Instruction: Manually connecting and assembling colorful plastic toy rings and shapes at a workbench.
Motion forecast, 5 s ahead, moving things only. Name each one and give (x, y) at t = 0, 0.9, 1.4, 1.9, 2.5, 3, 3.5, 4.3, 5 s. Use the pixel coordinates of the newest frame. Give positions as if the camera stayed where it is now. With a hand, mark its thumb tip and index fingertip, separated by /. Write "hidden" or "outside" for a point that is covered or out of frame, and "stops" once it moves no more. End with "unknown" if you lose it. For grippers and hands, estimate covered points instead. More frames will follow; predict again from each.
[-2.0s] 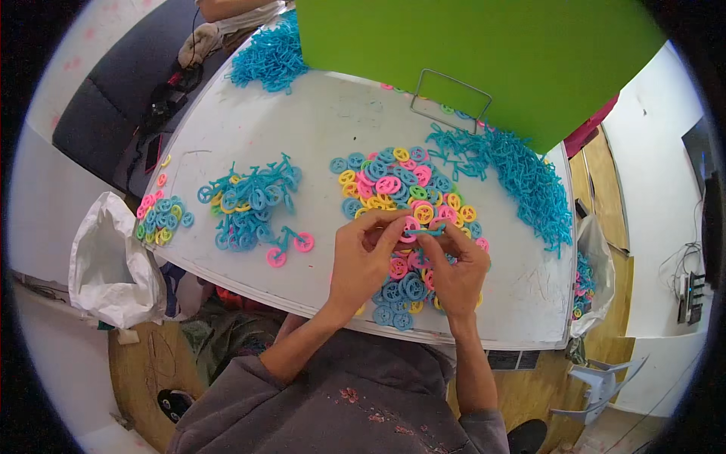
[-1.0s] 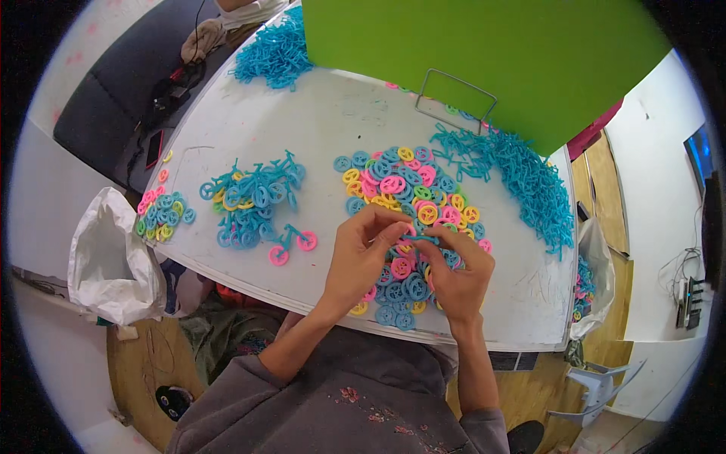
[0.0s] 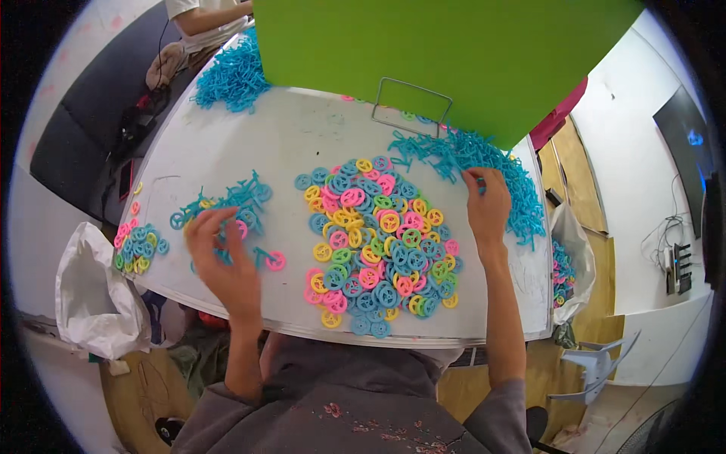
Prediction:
teal toy bicycle frame: (467, 174) (415, 239) (414, 246) (413, 251) (404, 262) (403, 257) (407, 250) (398, 247) (391, 243)
pink toy wheel: hidden hidden hidden (363, 253) (375, 262) (374, 256) (378, 245) (381, 239) (376, 236)
left hand: (232, 221)/(227, 208) (370, 240)/(373, 222) (366, 270)/(360, 256) (366, 259)/(358, 249) (379, 257)/(370, 256) (375, 253)/(368, 249) (380, 242)/(372, 240) (375, 235)/(381, 226) (365, 231)/(366, 226)
right hand: (467, 177)/(469, 174) (408, 252)/(409, 241) (404, 252)/(409, 240) (402, 259)/(407, 246) (393, 268)/(398, 260) (390, 264)/(398, 256) (394, 253)/(404, 251) (389, 252)/(392, 247) (384, 246)/(386, 240)

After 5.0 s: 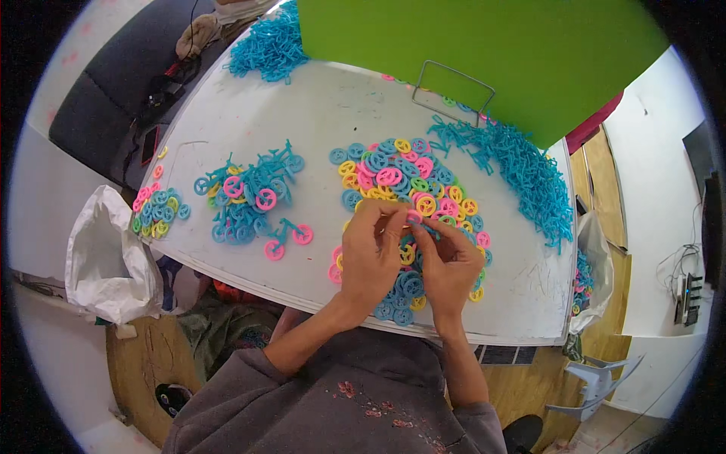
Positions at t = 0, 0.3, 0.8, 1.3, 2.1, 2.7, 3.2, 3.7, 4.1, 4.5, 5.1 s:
teal toy bicycle frame: (427, 228) (423, 235) (423, 245) hidden hidden (476, 243) (499, 243) (454, 256) (460, 253) (451, 239) (439, 252)
pink toy wheel: (413, 219) (408, 225) (408, 227) (411, 244) (421, 270) (459, 250) (487, 266) hidden hidden hidden hidden
salmon pink toy wheel: hidden hidden hidden hidden hidden hidden hidden (432, 241) (327, 206) (148, 198) (147, 193)
left hand: (402, 213)/(403, 208) (398, 215)/(404, 217) (404, 216)/(409, 215) (407, 243)/(408, 233) (408, 266)/(413, 274) (430, 255)/(428, 232) (429, 269)/(446, 253) (432, 239)/(432, 237) (319, 204)/(316, 196) (144, 191)/(142, 190) (298, 236)/(298, 219)
right hand: (419, 230)/(422, 224) (426, 236)/(431, 226) (422, 260)/(426, 230) (425, 254)/(431, 234) (441, 267)/(430, 253) (477, 249)/(480, 237) (504, 243)/(494, 238) (455, 262)/(458, 250) (452, 258)/(458, 247) (449, 249)/(453, 239) (435, 262)/(444, 248)

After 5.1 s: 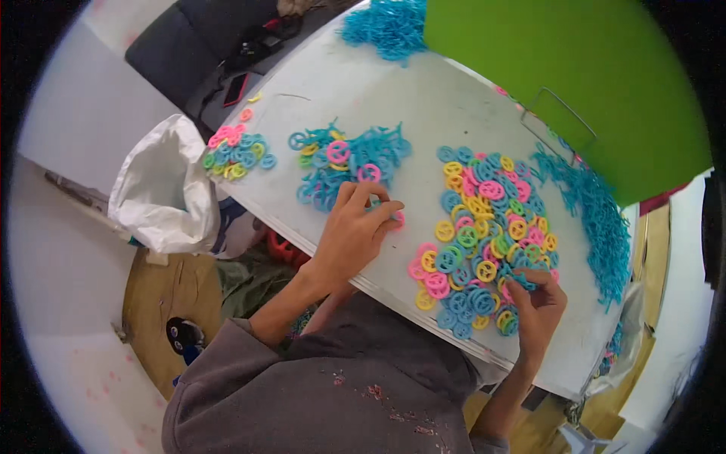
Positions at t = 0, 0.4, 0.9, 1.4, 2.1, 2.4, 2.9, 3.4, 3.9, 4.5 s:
teal toy bicycle frame: (516, 278) (520, 288) (516, 281) (503, 288) (503, 293) (507, 288) (509, 291) (512, 286) (519, 279) (518, 272)
pink toy wheel: hidden hidden hidden (523, 300) (524, 301) hidden hidden hidden (506, 303) (504, 295)
pink toy wheel: hidden hidden (426, 261) (482, 265) (487, 269) (492, 268) (496, 272) (501, 269) (507, 268) (505, 259)
left hand: (390, 220)/(398, 204) (426, 253)/(435, 241) (427, 263)/(431, 245) (485, 265)/(480, 257) (490, 263)/(485, 258) (493, 262)/(489, 257) (498, 263)/(493, 259) (499, 261)/(496, 260) (500, 257)/(504, 257) (498, 247)/(503, 248)
right hand: (509, 286)/(521, 275) (515, 295)/(525, 285) (508, 287)/(519, 279) (507, 296)/(511, 280) (508, 302)/(511, 287) (505, 298)/(511, 287) (511, 301)/(514, 288) (507, 294)/(511, 286) (513, 282)/(510, 275) (515, 272)/(506, 266)

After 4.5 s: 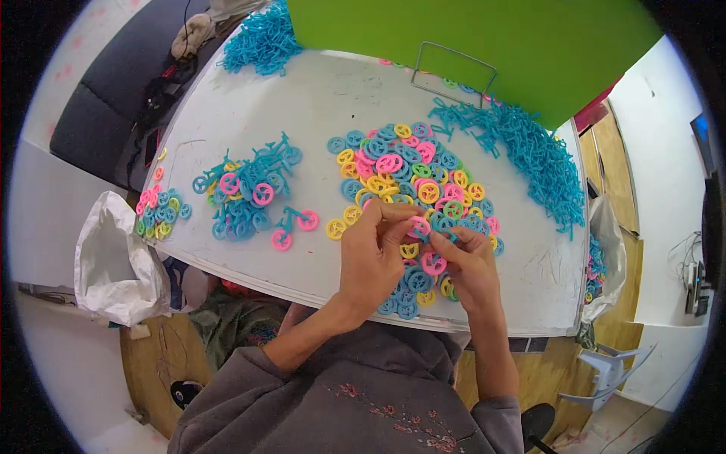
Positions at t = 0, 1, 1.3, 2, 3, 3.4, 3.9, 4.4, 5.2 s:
teal toy bicycle frame: (440, 235) (291, 189) (222, 158) (237, 162) stops
pink toy wheel: (433, 262) (315, 201) (236, 163) (251, 157) stops
pink toy wheel: (419, 227) (266, 189) (206, 168) (224, 169) stops
teal toy bicycle frame: hidden hidden (493, 153) (477, 206) (432, 236) (422, 242) (425, 240) (423, 239) (428, 233)
yellow toy wheel: hidden hidden hidden hidden (388, 238) (389, 235) (393, 230) (402, 231) (409, 225)
left hand: (405, 219)/(409, 218) (271, 189)/(266, 177) (206, 159)/(201, 152) (447, 223)/(448, 186) (381, 236)/(373, 226) (385, 233)/(382, 225) (390, 230)/(386, 223) (395, 228)/(397, 221) (397, 225)/(406, 216)
right hand: (434, 237)/(425, 233) (453, 217)/(460, 198) (491, 152)/(495, 148) (496, 206)/(488, 207) (422, 247)/(420, 232) (415, 251)/(414, 235) (412, 247)/(413, 234) (420, 242)/(424, 229) (423, 237)/(428, 227)

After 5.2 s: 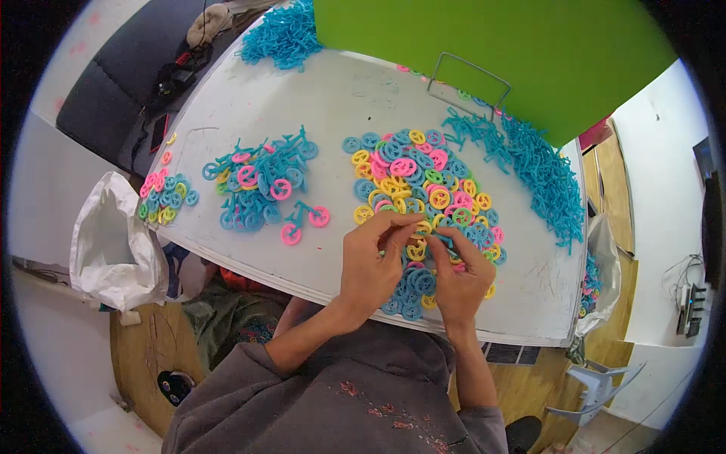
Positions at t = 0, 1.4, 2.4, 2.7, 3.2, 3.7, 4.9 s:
teal toy bicycle frame: (438, 237) (451, 246) (447, 235) (447, 233) (442, 229) (262, 156) (254, 157)
yellow toy wheel: (421, 228) hidden (438, 261) (439, 260) (434, 257) (281, 162) (266, 157)
yellow toy wheel: hidden (426, 235) (430, 231) (429, 227) (418, 230) (239, 165) (242, 161)
teal toy bicycle frame: hidden hidden hidden hidden hidden (515, 172) (465, 238)
left hand: (410, 227)/(419, 219) (426, 232)/(419, 227) (409, 222)/(425, 217) (414, 218)/(425, 213) (412, 231)/(418, 220) (246, 163)/(242, 153) (435, 241)/(449, 222)
right hand: (432, 241)/(438, 232) (457, 253)/(459, 238) (451, 235)/(441, 236) (451, 234)/(438, 234) (445, 238)/(451, 229) (512, 172)/(520, 163) (451, 245)/(453, 229)

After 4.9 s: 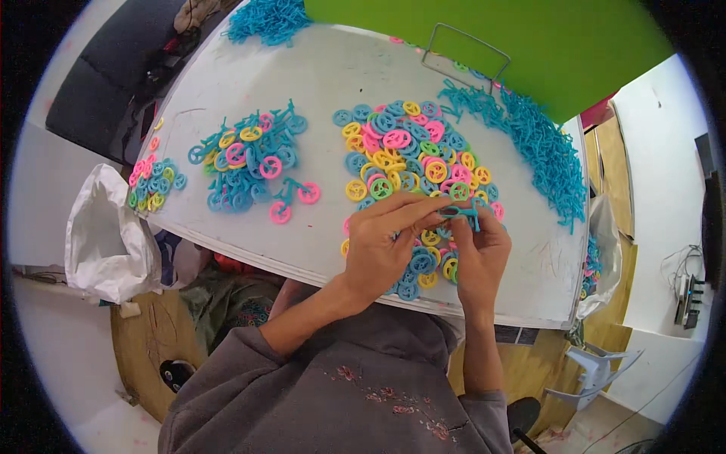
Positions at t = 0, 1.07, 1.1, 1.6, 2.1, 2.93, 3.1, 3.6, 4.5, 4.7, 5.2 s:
teal toy bicycle frame: (463, 213) (483, 225) (479, 224) (463, 230) (461, 222) (457, 216) (458, 218) (454, 222) (469, 219) (460, 228) (436, 236)
blue toy wheel: hidden (437, 214) (440, 213) (435, 217) (438, 213) (443, 204) (441, 204) (433, 212) (453, 229) (453, 219) hidden
left hand: (430, 215)/(445, 196) (430, 218)/(429, 209) (432, 216)/(432, 208) (430, 215)/(431, 210) (433, 214)/(439, 206) (436, 205)/(441, 192) (430, 203)/(436, 191) (426, 200)/(430, 198) (398, 263)/(400, 248) (409, 232)/(401, 221) (412, 214)/(410, 211)
right hand: (448, 221)/(450, 203) (468, 225)/(475, 215) (465, 226)/(472, 216) (446, 232)/(452, 221) (454, 223)/(462, 207) (456, 220)/(458, 213) (454, 221)/(458, 213) (441, 223)/(455, 216) (460, 231)/(468, 214) (459, 234)/(466, 218) (455, 246)/(438, 226)

